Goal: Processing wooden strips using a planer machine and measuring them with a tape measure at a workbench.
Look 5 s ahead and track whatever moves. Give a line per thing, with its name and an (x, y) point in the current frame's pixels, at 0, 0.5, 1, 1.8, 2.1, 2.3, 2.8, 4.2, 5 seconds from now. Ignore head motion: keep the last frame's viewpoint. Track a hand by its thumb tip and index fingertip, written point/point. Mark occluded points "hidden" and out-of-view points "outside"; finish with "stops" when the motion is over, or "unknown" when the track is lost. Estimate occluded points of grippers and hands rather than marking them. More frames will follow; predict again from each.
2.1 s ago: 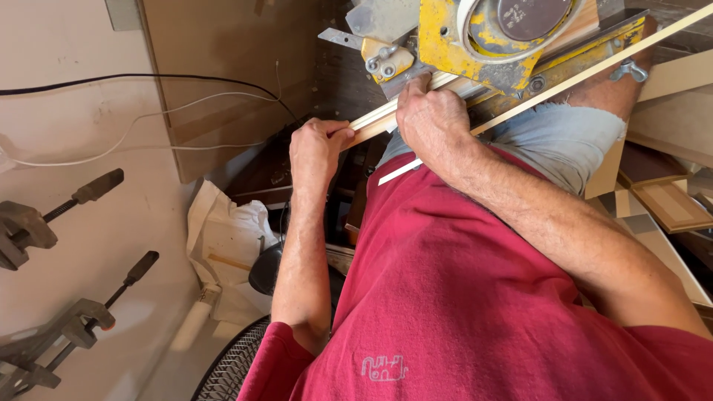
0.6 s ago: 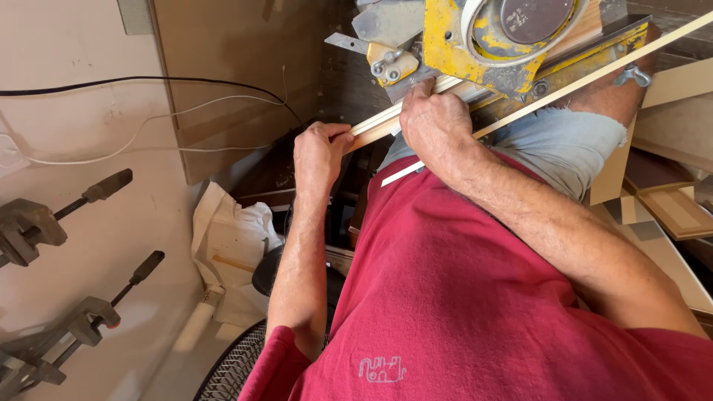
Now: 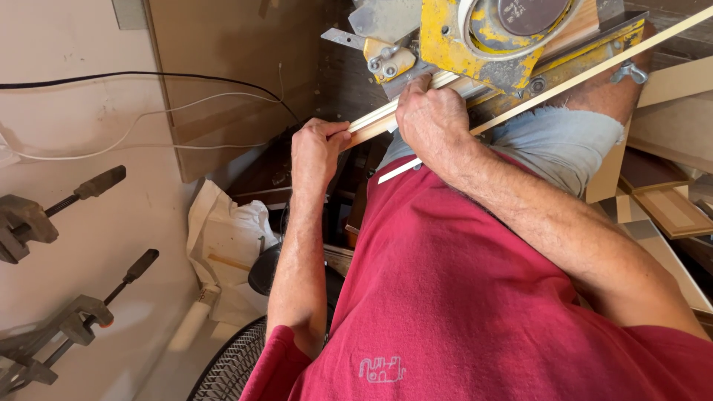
left hand: (349, 133)/(347, 123) (355, 125)/(356, 115) (368, 123)/(375, 111) (369, 122)/(379, 109) (370, 122)/(380, 109) stops

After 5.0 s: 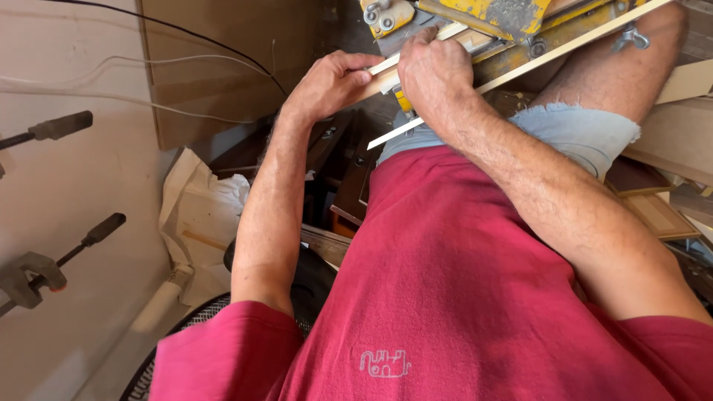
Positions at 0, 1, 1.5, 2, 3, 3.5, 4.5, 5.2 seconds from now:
short pale wooden strips, stacked: (392, 61) (355, 82) (499, 179) (662, 152) outside outside outside outside
left hand: (364, 76)/(384, 62) (331, 94)/(344, 85) (481, 171)/(497, 159) (634, 177)/(602, 168) outside outside outside outside
right hand: (414, 68)/(420, 30) (383, 84)/(392, 71) (532, 157)/(528, 154) (698, 164)/(686, 149) outside outside outside outside

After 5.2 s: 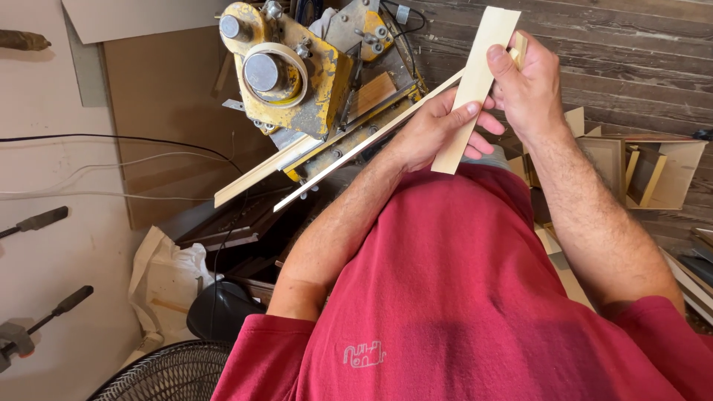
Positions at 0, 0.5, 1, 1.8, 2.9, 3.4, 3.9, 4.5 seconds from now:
short pale wooden strips, stacked: (476, 90) (485, 115) (586, 83) outside hidden hidden hidden hidden
small yellowish block: (518, 48) (560, 91) (585, 183) hidden hidden hidden hidden hidden
left hand: (479, 104)/(497, 105) (483, 127)/(489, 133) (577, 103)/(568, 121) outside unknown
right hand: (490, 46)/(497, 66) (545, 87)/(528, 93) (596, 161)/(575, 160) outside unknown

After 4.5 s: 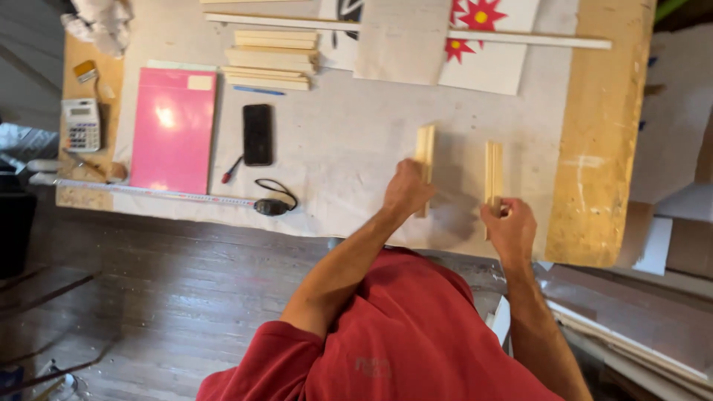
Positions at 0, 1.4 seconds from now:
short pale wooden strips, stacked: (494, 184) (530, 176)
short grooved wooden strips: (424, 165) (498, 165)
left hand: (427, 193)/(414, 174) (380, 222)/(379, 214)
right hand: (481, 210)/(498, 207) (473, 193)/(479, 177)

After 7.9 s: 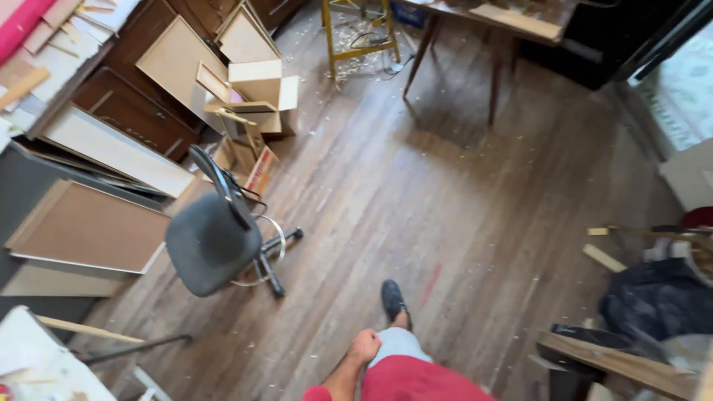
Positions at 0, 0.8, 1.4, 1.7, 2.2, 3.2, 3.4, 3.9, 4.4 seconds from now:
long thin wooden strip: hidden hidden hidden outside outside outside outside outside (448, 70)
bunch of three wooden strips: hidden hidden outside outside outside (364, 10) (364, 54) (341, 144) (385, 174)
left hand: (381, 337)/(382, 339) (322, 241)/(323, 244) (299, 96)/(301, 100) (286, 66)/(286, 70) outside outside outside outside (435, 58)/(444, 67)
right hand: (515, 385)/(528, 370) (392, 139)/(398, 146) outside outside outside outside (354, 12)/(354, 17) (340, 107)/(339, 112) (410, 129)/(405, 132)

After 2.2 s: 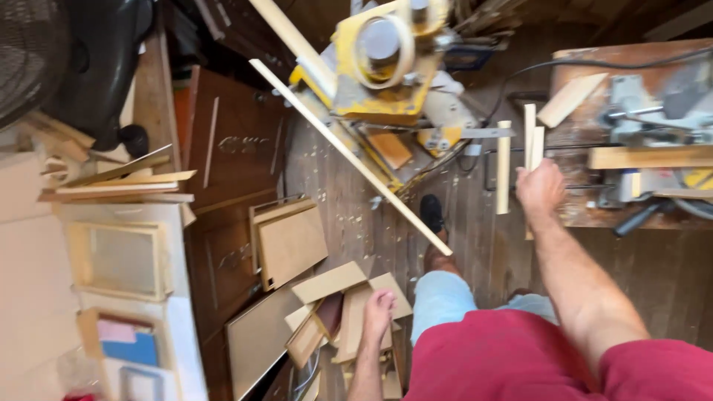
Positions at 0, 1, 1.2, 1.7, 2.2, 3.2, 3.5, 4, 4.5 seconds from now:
long thin wooden strip: (350, 156) (350, 156) (348, 153) (583, 348) outside outside outside outside outside
bunch of three wooden strips: (531, 162) (530, 262) (560, 319) outside outside outside outside outside outside
left hand: (391, 296)/(394, 293) (361, 213)/(367, 212) (351, 164)/(352, 168) (588, 335)/(580, 316) outside outside outside outside outside
right hand: (524, 170)/(541, 170) (538, 281)/(536, 283) (570, 338)/(569, 340) outside outside outside outside outside outside

